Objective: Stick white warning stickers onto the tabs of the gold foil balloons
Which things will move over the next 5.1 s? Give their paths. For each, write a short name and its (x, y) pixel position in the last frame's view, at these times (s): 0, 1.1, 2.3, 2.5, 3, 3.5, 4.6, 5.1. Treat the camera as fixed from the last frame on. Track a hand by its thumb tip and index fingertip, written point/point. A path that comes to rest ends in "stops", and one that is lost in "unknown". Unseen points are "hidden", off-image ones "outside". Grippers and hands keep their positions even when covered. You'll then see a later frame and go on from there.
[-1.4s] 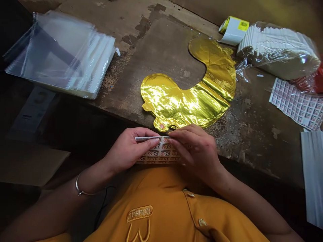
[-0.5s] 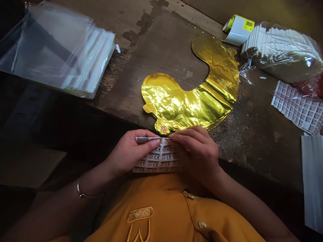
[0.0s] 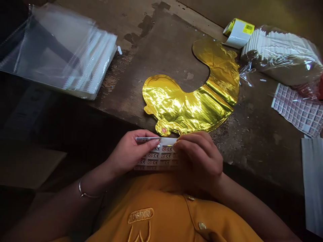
sheet of white warning stickers: (158, 155) (128, 130) (163, 147) (162, 146) (170, 144) (168, 147) (169, 148) (174, 144)
left hand: (160, 141)/(159, 142) (159, 143)/(163, 144) (158, 143)/(162, 146) (155, 145)/(160, 146) (163, 139)/(164, 140) (166, 140)/(161, 144) (162, 139)/(164, 144) (164, 139)/(166, 142)
right hand: (181, 145)/(178, 145) (172, 119)/(172, 122) (177, 127)/(170, 119) (173, 133)/(165, 125) (176, 108)/(181, 124) (176, 131)/(174, 114) (264, 54)/(264, 50) (222, 100)/(216, 93)

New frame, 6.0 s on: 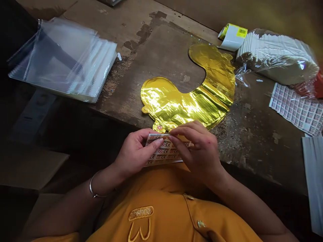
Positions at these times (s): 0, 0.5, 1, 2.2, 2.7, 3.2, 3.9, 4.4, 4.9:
sheet of white warning stickers: (166, 151) (160, 149) (164, 147) (163, 145) (162, 145) (161, 143) (163, 147) (166, 145) (166, 145)
left hand: (166, 140)/(164, 141) (163, 135)/(162, 140) (157, 142)/(161, 142) (158, 141)/(162, 139) (158, 140)/(161, 140) (153, 139)/(158, 139) (165, 137)/(162, 138) (162, 136)/(160, 139) (159, 136)/(164, 137)
right hand: (171, 135)/(169, 136) (171, 144)/(165, 142) (176, 118)/(176, 120) (165, 118)/(166, 122) (171, 113)/(176, 108) (166, 129)/(161, 126) (170, 117)/(171, 114) (170, 126)/(164, 122) (252, 44)/(248, 47)

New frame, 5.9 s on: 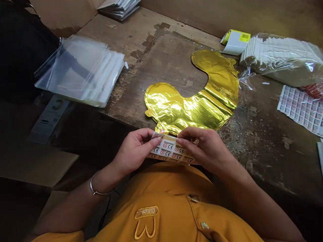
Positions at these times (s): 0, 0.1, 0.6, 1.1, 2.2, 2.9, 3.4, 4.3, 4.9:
sheet of white warning stickers: (171, 150) (169, 151) (163, 152) (161, 152) (166, 151) (162, 147) stops
left hand: (166, 138)/(162, 139) (165, 139)/(162, 142) (164, 142)/(163, 144) (161, 141)/(165, 145) (158, 141)/(159, 143) (158, 143)/(162, 141) (158, 143)/(162, 141) (159, 143)/(162, 141) (154, 141)/(158, 141)
right hand: (179, 139)/(178, 143) (178, 135)/(177, 136) (166, 137)/(165, 141) (163, 139)/(163, 135) (178, 129)/(178, 131) (170, 120)/(171, 124) (169, 121)/(170, 125) (165, 124)/(171, 122) (169, 133)/(163, 128)

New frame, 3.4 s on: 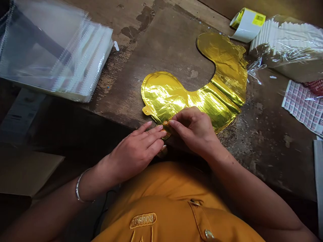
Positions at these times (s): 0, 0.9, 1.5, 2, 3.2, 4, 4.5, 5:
sheet of white warning stickers: (163, 151) (162, 150) (164, 152) (169, 154) (173, 153) (186, 163) stops
left hand: (158, 147)/(163, 144) (159, 147)/(163, 144) (154, 145)/(159, 145) (166, 144)/(167, 142) (170, 141)/(173, 142) (180, 149)/(180, 156) (163, 134)/(157, 137) (162, 143)/(154, 146)
right hand: (171, 121)/(172, 125) (166, 123)/(173, 121) (171, 135)/(164, 129) (178, 109)/(185, 124) unknown

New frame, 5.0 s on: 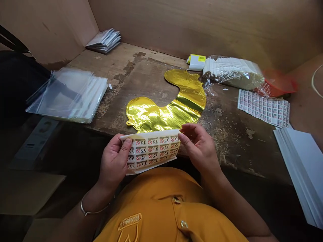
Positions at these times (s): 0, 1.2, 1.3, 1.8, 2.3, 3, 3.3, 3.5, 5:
sheet of white warning stickers: (152, 151) (161, 149) (162, 151) (155, 155) (153, 154) (158, 157) (160, 159) (148, 167) (140, 176)
left hand: (133, 138)/(131, 143) (156, 150)/(154, 152) (157, 153)/(154, 154) (146, 151)/(143, 151) (138, 145)/(135, 149) (156, 149)/(155, 152) (158, 152)/(157, 153) (158, 151)/(156, 156) (156, 152)/(152, 157)
right hand: (178, 136)/(181, 129) (167, 150)/(166, 145) (168, 150)/(168, 150) (170, 148)/(171, 151) (171, 148)/(172, 151) (166, 153)/(165, 153) (166, 151)/(166, 154) (168, 146)/(166, 144) (164, 152)/(159, 155)

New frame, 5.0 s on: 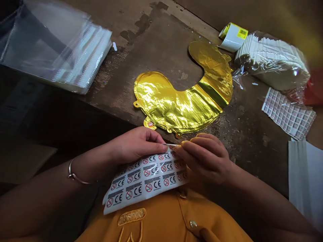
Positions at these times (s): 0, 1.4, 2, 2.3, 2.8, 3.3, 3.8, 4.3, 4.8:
sheet of white warning stickers: (149, 177) (152, 175) (135, 139) (133, 136) (133, 136) (131, 137) (128, 134) (137, 134) (137, 132)
left hand: (172, 150)/(163, 153) (172, 149)/(167, 154) (148, 141)/(149, 143) (147, 139)/(150, 139) (148, 138)/(153, 137) (148, 139)/(152, 139) (141, 136)/(142, 136) (153, 137)/(152, 138) (153, 137)/(151, 138)
right hand: (183, 152)/(177, 155) (183, 150)/(180, 151) (162, 114)/(162, 117) (159, 113)/(160, 117) (158, 114)/(158, 117) (169, 110)/(168, 105) (159, 122)/(158, 125) (163, 106)/(169, 118) (174, 111)/(167, 112)

